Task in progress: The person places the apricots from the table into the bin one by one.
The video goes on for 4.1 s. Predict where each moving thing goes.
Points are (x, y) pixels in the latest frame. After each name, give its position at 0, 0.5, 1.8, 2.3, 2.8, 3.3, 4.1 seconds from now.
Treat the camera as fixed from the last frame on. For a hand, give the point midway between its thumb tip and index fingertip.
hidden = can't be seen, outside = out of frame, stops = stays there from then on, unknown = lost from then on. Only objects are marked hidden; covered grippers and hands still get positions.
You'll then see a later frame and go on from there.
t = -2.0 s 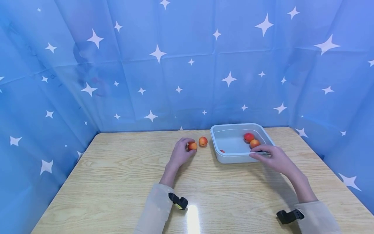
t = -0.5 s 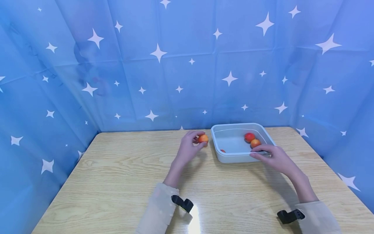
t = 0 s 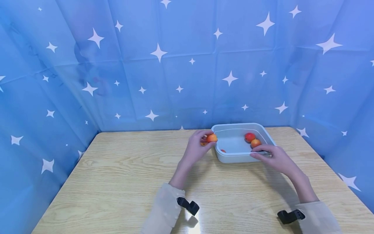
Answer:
orange-red apricot: (212, 138) (218, 139) (248, 151) stops
left hand: (219, 138) (226, 139) (234, 142) (228, 137) (219, 133) (214, 134) (210, 142)

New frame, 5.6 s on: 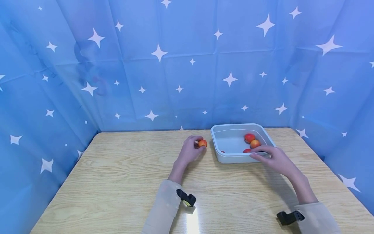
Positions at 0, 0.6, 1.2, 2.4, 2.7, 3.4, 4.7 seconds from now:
orange-red apricot: (203, 144) (203, 138) (209, 135) (225, 143) (238, 152) stops
left hand: (209, 144) (209, 137) (215, 135) (232, 143) (234, 142) (232, 142) (201, 140)
right hand: (256, 156) (256, 155) (256, 155) (256, 155) (256, 155) (256, 156) (250, 142)

